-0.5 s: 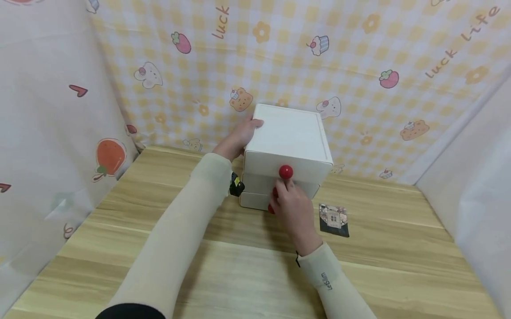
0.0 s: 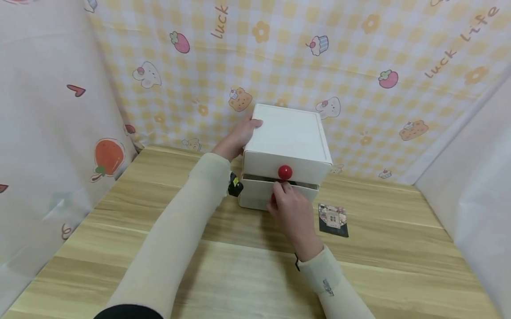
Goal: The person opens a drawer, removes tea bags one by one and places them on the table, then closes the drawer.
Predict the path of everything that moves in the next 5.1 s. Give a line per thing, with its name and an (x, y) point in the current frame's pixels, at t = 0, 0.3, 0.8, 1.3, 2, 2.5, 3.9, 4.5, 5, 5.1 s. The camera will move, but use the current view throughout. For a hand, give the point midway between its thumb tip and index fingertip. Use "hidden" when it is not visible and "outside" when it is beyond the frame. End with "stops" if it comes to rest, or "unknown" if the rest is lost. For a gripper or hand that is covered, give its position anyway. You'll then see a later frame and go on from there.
white drawer with red knob: (276, 192) (277, 194) (277, 195) (277, 196) (278, 202) (278, 208) (277, 218) stops
red and black tea bag: hidden (278, 186) (278, 186) (278, 186) (278, 186) (278, 186) (278, 186) (278, 186) (278, 186) (271, 217)
right hand: (273, 197) (271, 201) (272, 205) (271, 207) (271, 217) (272, 229) (265, 260) (278, 239) (276, 222) (275, 222)

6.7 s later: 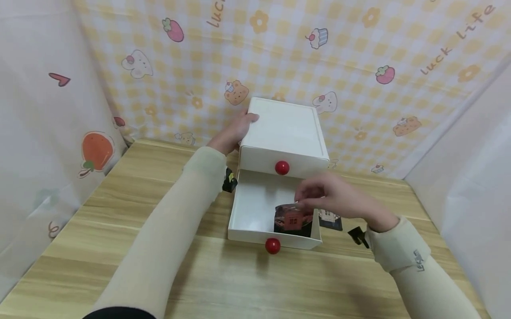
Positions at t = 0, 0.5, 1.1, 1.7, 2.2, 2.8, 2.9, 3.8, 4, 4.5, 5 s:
red and black tea bag: (293, 221) (323, 205) (358, 206) (365, 213) (361, 216) (357, 219) stops
right hand: (296, 207) (333, 190) (366, 190) (367, 199) (361, 203) (357, 207) (356, 208) (357, 205) (355, 207) (339, 216) (326, 231)

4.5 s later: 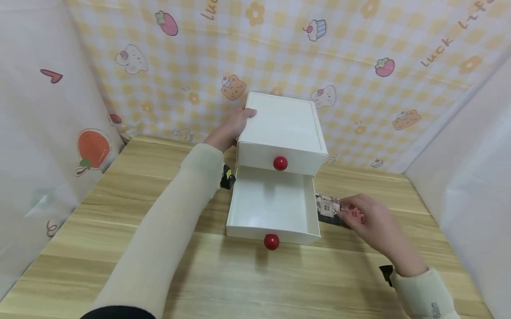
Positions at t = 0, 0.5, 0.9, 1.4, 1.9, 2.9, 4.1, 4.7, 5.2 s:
white drawer with red knob: (272, 209) (272, 209) (272, 209) (272, 209) (273, 209) (273, 201) (273, 185) (273, 180) (273, 179)
right hand: (337, 212) (324, 227) (305, 243) (276, 253) (263, 249) (263, 226) (264, 195) (265, 188) (264, 184)

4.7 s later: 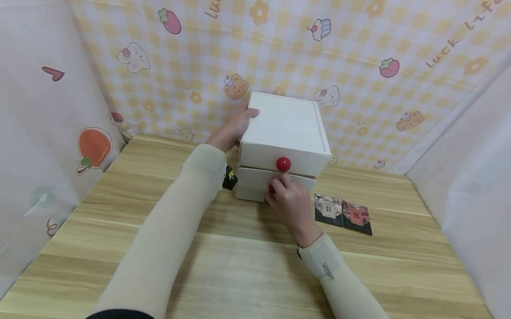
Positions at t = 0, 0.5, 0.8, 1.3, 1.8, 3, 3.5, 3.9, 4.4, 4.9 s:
white drawer with red knob: (262, 196) (262, 196) (262, 196) (262, 196) (262, 196) (269, 194) (268, 193) (268, 195) (270, 199) (269, 205)
right hand: (268, 189) (266, 185) (266, 184) (268, 186) (273, 202) (266, 198) (267, 200) (266, 202) (267, 209) (266, 221)

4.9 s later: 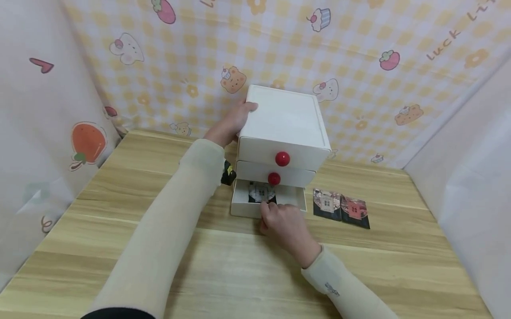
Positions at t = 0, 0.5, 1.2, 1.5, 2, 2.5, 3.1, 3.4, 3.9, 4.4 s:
white drawer with red knob: (267, 201) (268, 203) (268, 212) (268, 215) stops
gray and black tea bag: (262, 193) (262, 193) (262, 193) (262, 193) (262, 193) (262, 193) (262, 193) (260, 221) (260, 220) (259, 213)
right hand: (265, 217) (265, 219) (263, 234) (264, 240) (262, 250) (263, 247) (266, 226) (259, 225) (257, 227) (259, 222)

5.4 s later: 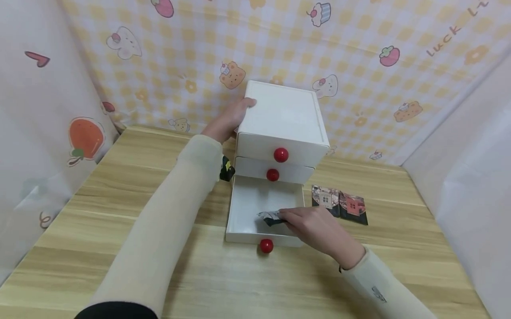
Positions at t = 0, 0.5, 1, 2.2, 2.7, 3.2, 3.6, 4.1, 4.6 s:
gray and black tea bag: (273, 217) (301, 220) (338, 215) (375, 205) (377, 209) stops
right hand: (279, 223) (308, 222) (345, 223) (383, 209) (378, 219) (374, 224) (374, 223) (361, 223) (330, 238)

